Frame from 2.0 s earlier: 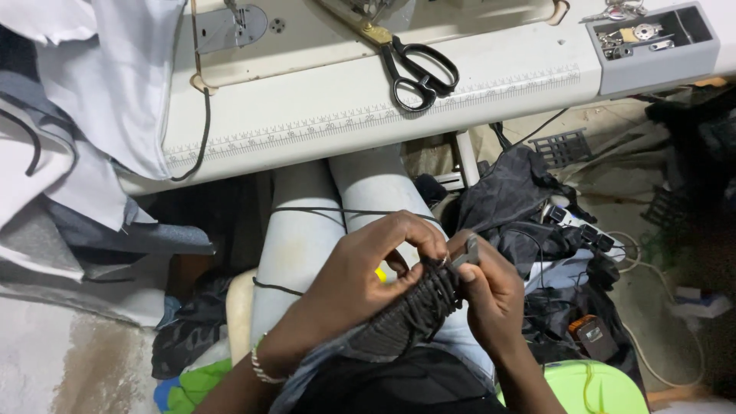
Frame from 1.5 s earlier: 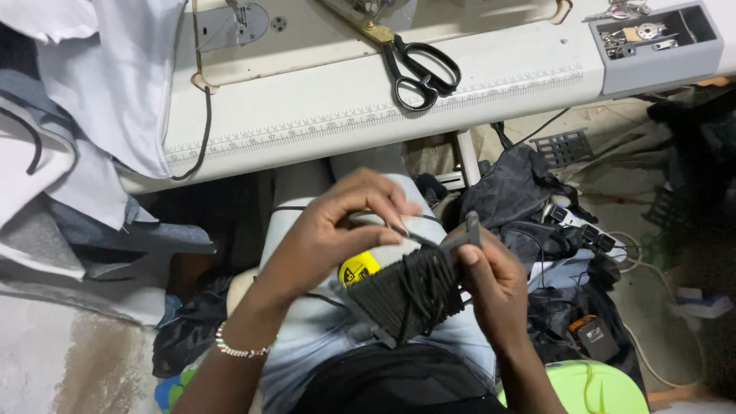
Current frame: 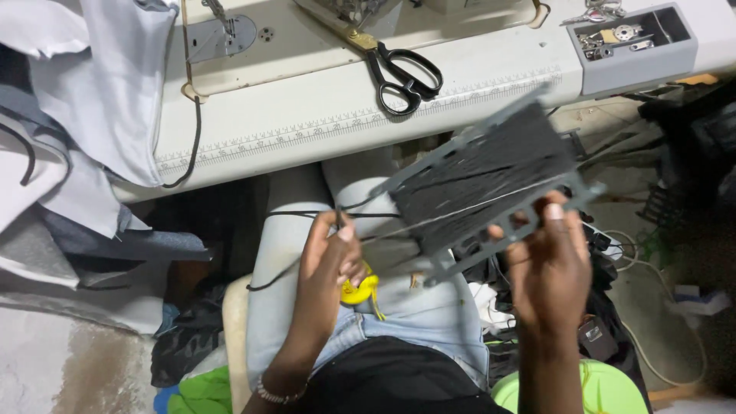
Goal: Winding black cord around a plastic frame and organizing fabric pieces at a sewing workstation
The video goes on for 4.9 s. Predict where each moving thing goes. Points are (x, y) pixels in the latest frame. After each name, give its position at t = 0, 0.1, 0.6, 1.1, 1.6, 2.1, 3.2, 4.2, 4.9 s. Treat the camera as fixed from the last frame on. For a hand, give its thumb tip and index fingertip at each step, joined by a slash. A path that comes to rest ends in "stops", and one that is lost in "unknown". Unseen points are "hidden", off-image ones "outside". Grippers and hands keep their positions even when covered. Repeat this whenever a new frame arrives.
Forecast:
plastic frame wound with black cord: (485, 184) (458, 207) (455, 211) (503, 202) (445, 267) (452, 241) (429, 255) (413, 278) (402, 285)
thin white thread: (483, 204) (463, 224) (471, 237) (493, 207) (313, 203) (443, 225) (432, 206) (408, 239) (374, 275)
left hand: (351, 230)/(352, 232) (341, 241)/(342, 242) (393, 277)/(390, 233) (350, 261)/(355, 275) (203, 201)/(239, 218) (365, 246)/(371, 248) (417, 226)/(417, 224) (424, 214)/(430, 194) (383, 240)/(407, 219)
right hand: (552, 213)/(541, 198) (530, 214)/(516, 200) (534, 216)/(521, 197) (571, 213)/(565, 202) (499, 233)/(492, 226) (515, 219)/(506, 214) (477, 241)/(463, 236) (472, 246)/(457, 245) (458, 249)/(442, 248)

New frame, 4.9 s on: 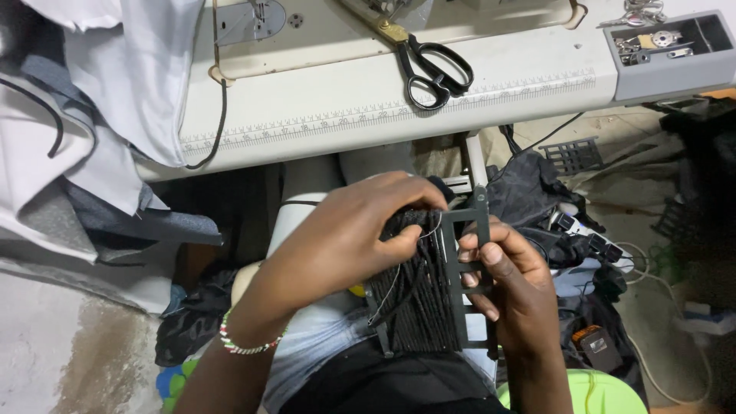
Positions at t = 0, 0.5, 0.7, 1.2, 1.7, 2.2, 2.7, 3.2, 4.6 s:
plastic frame wound with black cord: (425, 282) (418, 286) (412, 286) (402, 290) (399, 292) (394, 291) (403, 285) (437, 261) (480, 215)
thin white thread: (398, 270) (400, 280) (398, 279) (399, 300) (403, 304) (404, 301) (409, 286) (419, 251) (500, 206)
left hand: (411, 235)/(437, 215) (395, 239)/(426, 220) (398, 238)/(415, 223) (399, 250)/(393, 249) (398, 240)/(411, 249) (407, 244)/(419, 239) (401, 221)/(400, 218) (367, 201)/(375, 202) (227, 280)/(230, 285)
right hand: (484, 250)/(466, 248) (476, 252)/(456, 251) (473, 250)/(453, 251) (471, 260)/(454, 261) (469, 262)/(451, 264) (465, 253)/(447, 257) (476, 249)/(460, 251) (505, 230)/(491, 232) (571, 217)/(555, 213)

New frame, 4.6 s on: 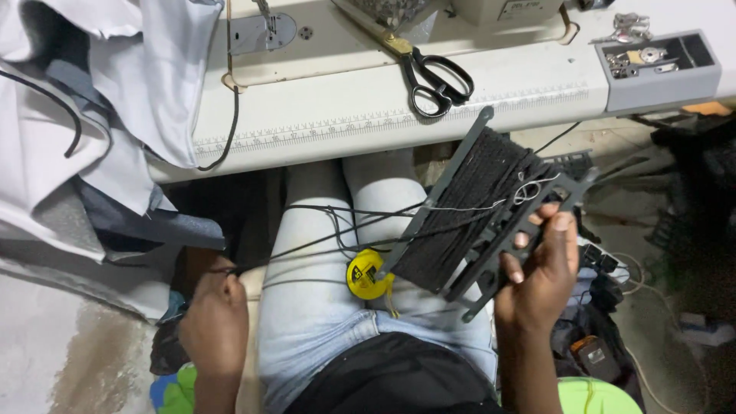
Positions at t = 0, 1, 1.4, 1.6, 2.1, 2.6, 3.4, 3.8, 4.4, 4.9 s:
plastic frame wound with black cord: (481, 216) (428, 245) (426, 255) (421, 261) (439, 255) (426, 247) (443, 241) (441, 243) (418, 265) (404, 272)
thin white thread: (500, 202) (424, 235) (419, 236) (415, 238) (439, 237) (393, 236) (210, 261) (135, 271) stops
left hand: (232, 280)/(235, 285) (289, 312)/(296, 302) (385, 226)/(401, 192) (390, 213)/(405, 197) (334, 241)/(343, 230) (319, 238)/(313, 219) (273, 226)/(272, 230) unknown
right hand: (567, 217)/(552, 213) (503, 219)/(489, 220) (493, 219)/(479, 220) (490, 215)/(475, 222) (517, 223)/(508, 226) (494, 228)/(484, 234) (510, 223)/(499, 226) (516, 221)/(504, 222) (478, 236)/(468, 242) (475, 237)/(469, 243)

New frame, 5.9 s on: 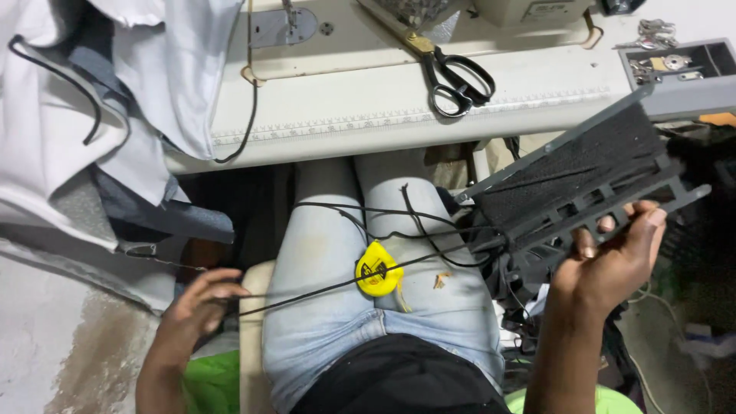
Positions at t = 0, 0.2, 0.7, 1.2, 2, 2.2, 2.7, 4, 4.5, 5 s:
plastic frame wound with black cord: (573, 190) (560, 186) (591, 192) (579, 187) (473, 235) (449, 251) (449, 236) (269, 199) (114, 219) (294, 236)
left hand: (223, 307)/(236, 274) (307, 290)/(309, 256) (349, 257)/(373, 255) (170, 343)/(176, 327) (307, 204)/(341, 207) (283, 203)/(322, 206) (392, 225)/(376, 212) (250, 179)/(235, 171) (103, 217)/(113, 166) (234, 221)/(236, 207)
right hand: (655, 216)/(636, 213) (648, 214)/(631, 209) (675, 230)/(654, 224) (665, 223)/(648, 219) (544, 211)/(533, 215) (511, 219)/(498, 222) (530, 218)/(515, 216) (634, 185)/(627, 195) (314, 261)/(291, 262) (343, 208)/(343, 199)

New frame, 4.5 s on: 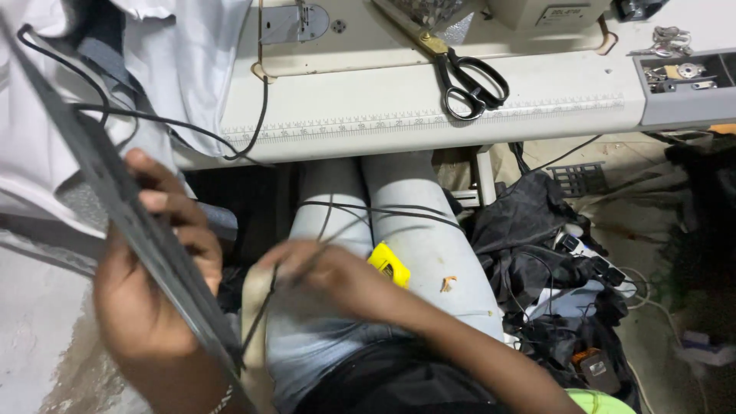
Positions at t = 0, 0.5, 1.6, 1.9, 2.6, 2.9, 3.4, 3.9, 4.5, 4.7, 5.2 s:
plastic frame wound with black cord: (129, 213) (306, 234) (391, 231) (489, 173) (507, 157) (504, 170) (488, 263) (485, 270) (431, 256) (398, 235) (415, 227)
left hand: (118, 211)/(128, 159) (246, 218)/(246, 204) (279, 189)/(336, 167) (298, 222)/(339, 230) (344, 253)/(354, 249) (340, 252)/(346, 248) (181, 215)/(193, 210) (272, 291)/(271, 285) (398, 239)/(386, 216) (376, 225)/(368, 203) (400, 240)/(400, 225)
right hand: (322, 260)/(299, 261) (357, 208)/(356, 199) (462, 207)/(443, 200) (574, 170)/(545, 163) (601, 176)/(576, 167) (592, 174)/(565, 174) (513, 242)/(519, 251) (501, 246)/(535, 254) (452, 269)/(448, 249) (413, 274)/(412, 236) (432, 249)/(430, 228)

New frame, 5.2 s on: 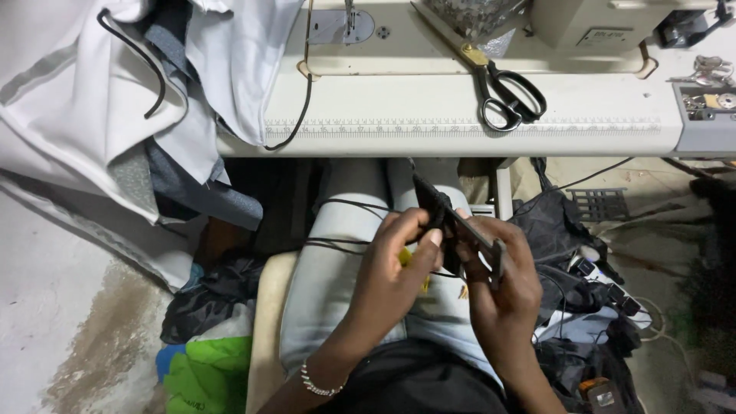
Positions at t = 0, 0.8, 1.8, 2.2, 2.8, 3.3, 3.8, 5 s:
plastic frame wound with black cord: (451, 228) (499, 206) (479, 200) (460, 189) (454, 192) (445, 197) (461, 191) (508, 225)
left hand: (436, 239)/(435, 225) (489, 185)/(497, 178) (477, 219)/(478, 166) (461, 212)/(446, 184) (469, 207)/(457, 198) (410, 170)/(408, 173) (446, 205)/(445, 204) (294, 179)/(290, 179)
right hand: (468, 250)/(466, 230) (522, 237)/(524, 221) (506, 200)/(501, 186) (487, 193)/(490, 179) (474, 206)/(488, 172) (483, 203)/(487, 174) (490, 204)/(490, 169) (550, 246)/(535, 248)

